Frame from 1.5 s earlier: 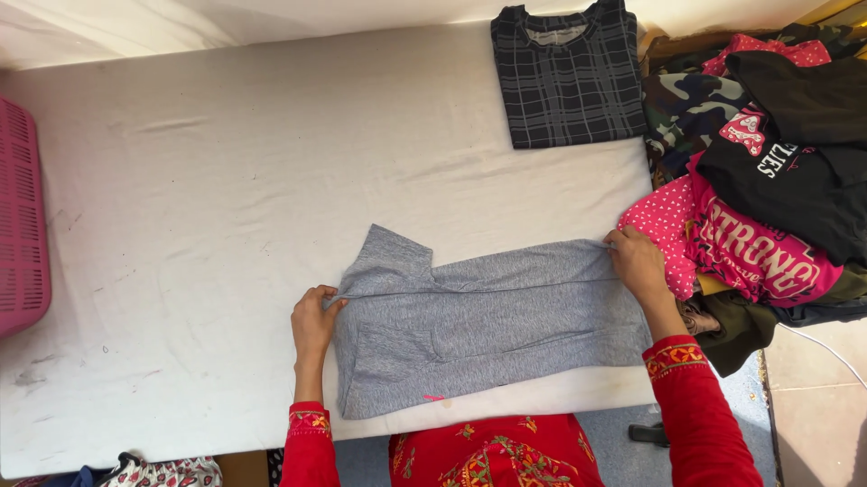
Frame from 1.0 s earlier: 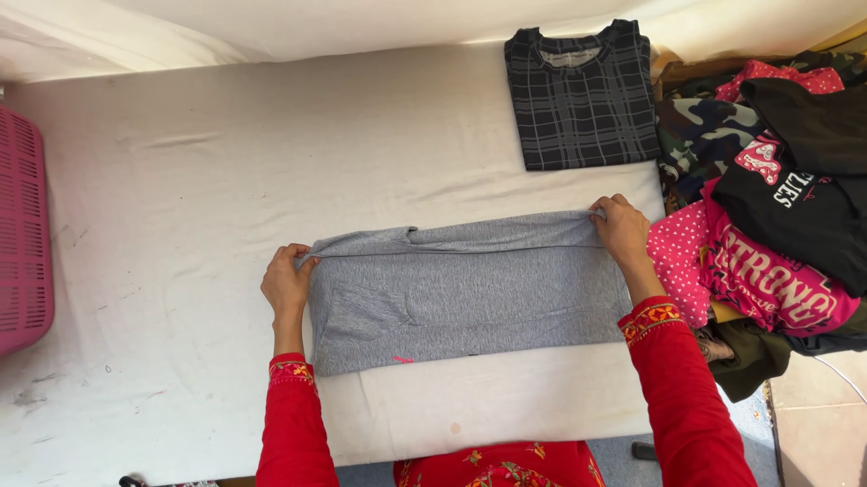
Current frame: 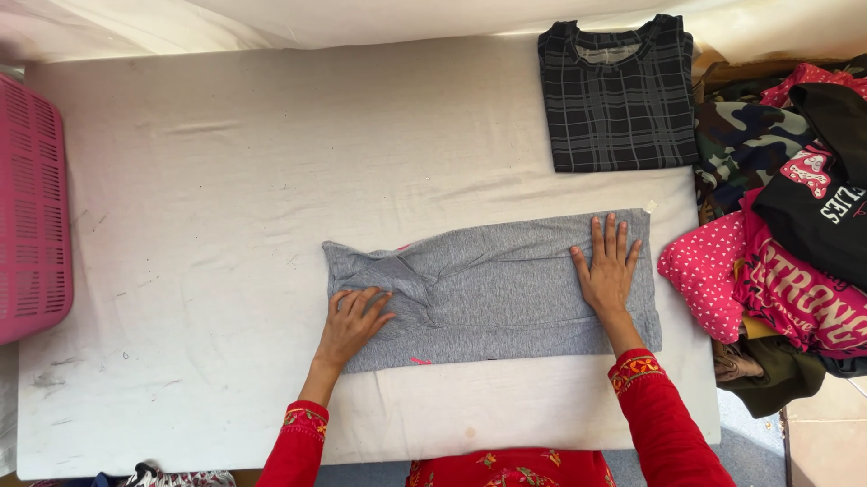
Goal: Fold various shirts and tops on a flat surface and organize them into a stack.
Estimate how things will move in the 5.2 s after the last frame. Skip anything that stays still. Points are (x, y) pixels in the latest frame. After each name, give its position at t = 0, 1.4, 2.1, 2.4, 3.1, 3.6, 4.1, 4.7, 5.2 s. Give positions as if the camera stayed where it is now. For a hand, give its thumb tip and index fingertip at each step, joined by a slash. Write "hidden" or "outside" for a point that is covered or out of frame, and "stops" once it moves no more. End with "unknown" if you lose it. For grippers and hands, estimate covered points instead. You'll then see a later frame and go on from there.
gray t-shirt with pink lettering: (490, 291) (489, 293) (476, 292) (479, 291) (438, 294) (390, 305) (387, 299) (394, 298) (495, 292)
left hand: (387, 309)/(389, 288) (360, 270)/(351, 258) (424, 288)/(386, 249) (512, 330)/(503, 295) (471, 337)/(464, 337) (359, 347)/(338, 359) (335, 349)/(302, 345) (483, 347)/(461, 324) (536, 381)/(554, 360)
right hand: (573, 248)/(596, 219) (595, 239)/(599, 215) (596, 228)/(613, 205) (604, 229)/(621, 205) (491, 216)/(491, 189) (335, 255)/(326, 233) (377, 276)/(375, 235) (454, 227)/(463, 213) (570, 250)/(580, 240)

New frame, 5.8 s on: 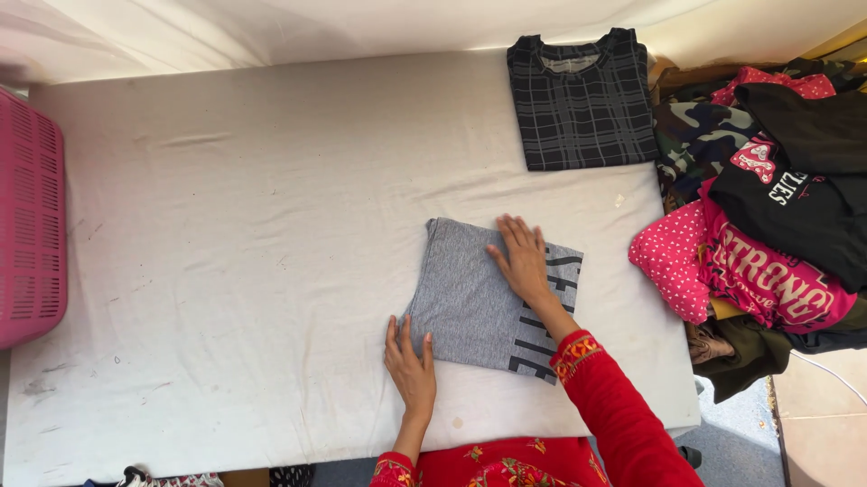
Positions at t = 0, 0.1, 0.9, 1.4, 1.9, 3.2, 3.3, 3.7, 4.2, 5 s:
gray t-shirt with pink lettering: (490, 298) (491, 299) (441, 188) (456, 246) (454, 247) (469, 281) (471, 283) (476, 290) (477, 280) (532, 271)
left hand: (433, 337)/(411, 316) (428, 324)/(395, 305) (374, 246)/(363, 247) (439, 345)/(451, 329) (459, 334)/(438, 297) (488, 348)/(463, 312) (486, 379)/(472, 342) (435, 230)/(420, 211) (443, 220)/(434, 215) (621, 385)/(603, 357)
right hand: (488, 249)/(499, 218) (464, 245)/(470, 207) (486, 153)/(484, 140) (546, 292)/(534, 280) (489, 292)/(492, 258) (488, 246)/(496, 215) (492, 251)/(500, 220) (521, 345)/(527, 309) (522, 305)/(528, 297) (539, 251)/(543, 231)

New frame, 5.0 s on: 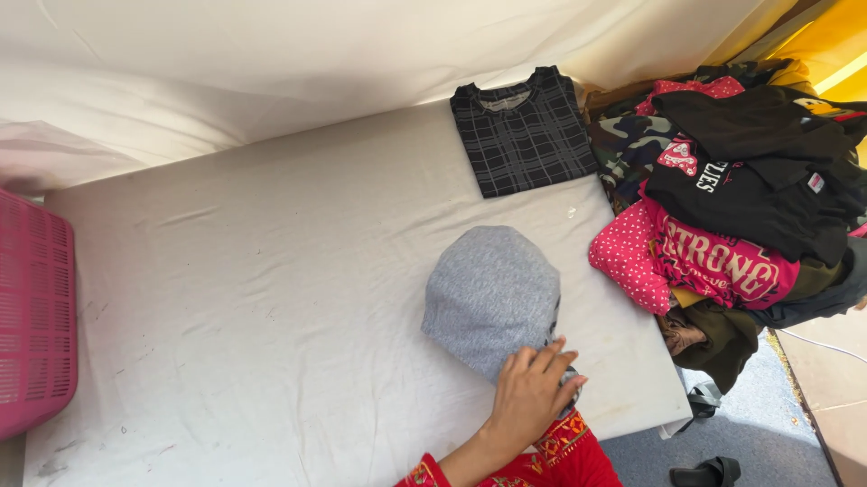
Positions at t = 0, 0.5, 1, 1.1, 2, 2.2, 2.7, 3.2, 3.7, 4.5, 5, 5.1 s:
gray t-shirt with pink lettering: (493, 298) (674, 168) (534, 138) (534, 141) (513, 131) (515, 138) (517, 128) (511, 120) (516, 138) (510, 123) (509, 117) (507, 112)
left hand: (584, 391)/(566, 368) (641, 204)/(633, 181) (532, 239)/(548, 256) (504, 215)/(509, 226) (483, 182)/(464, 187) (468, 140)/(458, 137) (461, 105)/(453, 105) (524, 184)/(500, 147) (482, 229)/(498, 209) (459, 91)/(448, 85) (534, 203)/(518, 172) (529, 201)/(513, 169)
right hand: (500, 278)/(504, 260) (514, 151)/(517, 128) (549, 138)/(557, 124) (573, 138)/(580, 126) (539, 89)/(553, 62) (544, 94)/(562, 71) (546, 84)/(559, 61) (538, 134)/(545, 112) (573, 208)/(550, 180) (533, 82)/(541, 66) (500, 114)/(501, 87) (504, 122)/(510, 93)

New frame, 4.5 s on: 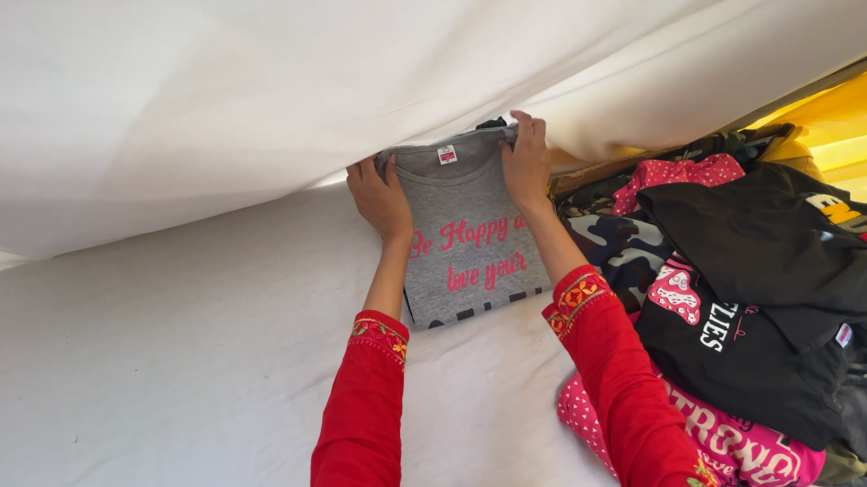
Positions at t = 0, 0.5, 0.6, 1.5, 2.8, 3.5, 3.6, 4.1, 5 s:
gray t-shirt with pink lettering: (467, 227) (469, 231) (467, 231) (480, 310) stops
black top with multicolored logo: (759, 225) (759, 225) (759, 225) (795, 228) outside (410, 446) (400, 470) (407, 468) (395, 461)
left hand: (396, 161)/(380, 152) (502, 318)/(480, 277) (495, 318)/(473, 276) outside outside outside outside outside/(278, 470) (268, 476)/(248, 464)
right hand: (495, 143)/(506, 121) (453, 193)/(454, 153) (459, 207)/(466, 169) (773, 247)/(770, 252) outside outside outside outside outside

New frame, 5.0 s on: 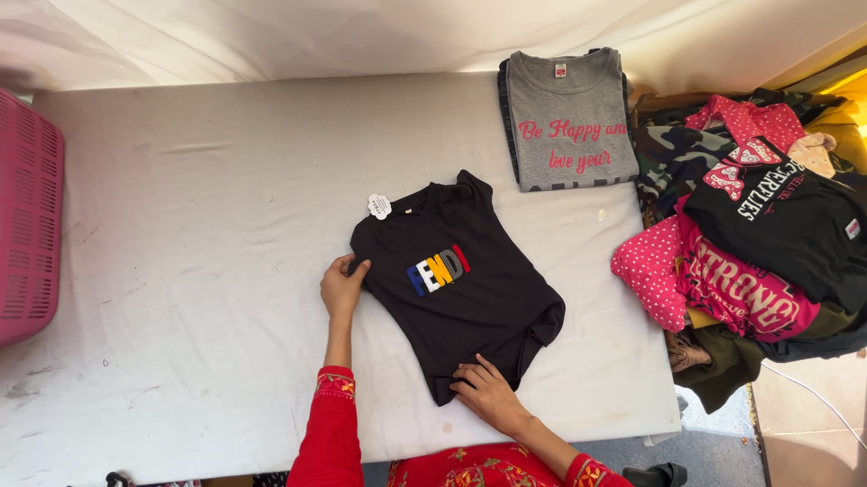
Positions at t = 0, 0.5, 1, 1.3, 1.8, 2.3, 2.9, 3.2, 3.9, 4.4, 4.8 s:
black top with multicolored logo: (458, 289) (325, 369) (418, 300) (418, 276) (440, 287) (462, 291) (448, 261) (485, 162) (455, 290) stops
left hand: (369, 263)/(352, 257) (144, 373)/(128, 379) (406, 177)/(372, 155) (484, 349)/(470, 333) (488, 394)/(486, 377) (398, 367)/(373, 346) (351, 277)/(338, 263) (339, 113)/(297, 85) (387, 402)/(365, 385) (367, 371)/(386, 345) (368, 391)/(381, 365)
right hand: (453, 407)/(448, 383) (429, 452)/(437, 443) (535, 308)/(550, 301) (541, 291)/(559, 283) (565, 272)/(581, 257) (509, 360)/(511, 332) (575, 266)/(563, 257) (580, 131)/(616, 98) (557, 347)/(537, 325) (581, 351)/(557, 334) (579, 354)/(570, 337)

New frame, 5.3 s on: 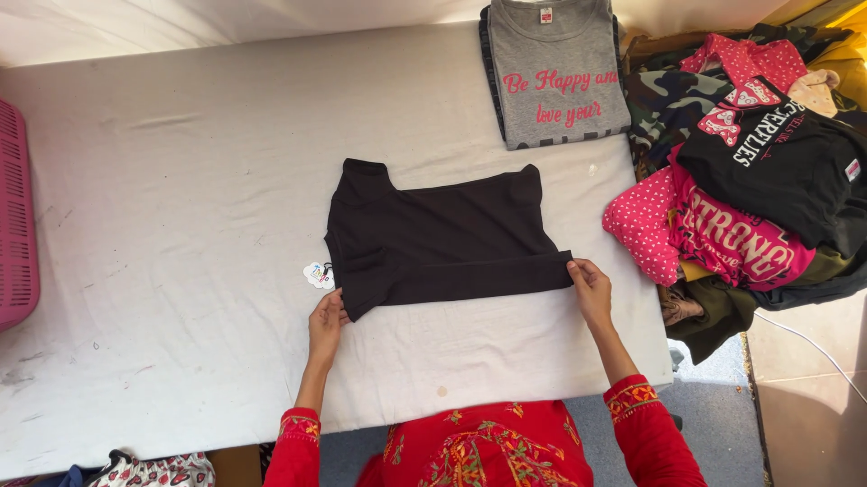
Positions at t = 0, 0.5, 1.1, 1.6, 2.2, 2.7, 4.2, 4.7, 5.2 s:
black top with multicolored logo: (440, 243) (449, 272) (453, 267) (442, 267) (442, 267) (455, 282) (469, 269) (466, 281) (465, 281)
left hand: (338, 294)/(347, 288) (367, 355)/(338, 318) (394, 329)/(382, 309) (359, 352)/(340, 332) (360, 296)/(340, 278) (365, 211)/(352, 214) (380, 209)/(363, 188) (377, 282)/(377, 277) (425, 274)/(406, 239)
right hand: (571, 262)/(566, 262) (570, 272)/(574, 270) (572, 273)/(597, 257) (588, 281)/(609, 266) (536, 256)/(561, 229) (545, 195)/(562, 193) (555, 194)/(550, 174) (569, 232)/(564, 225) (438, 275)/(441, 238)

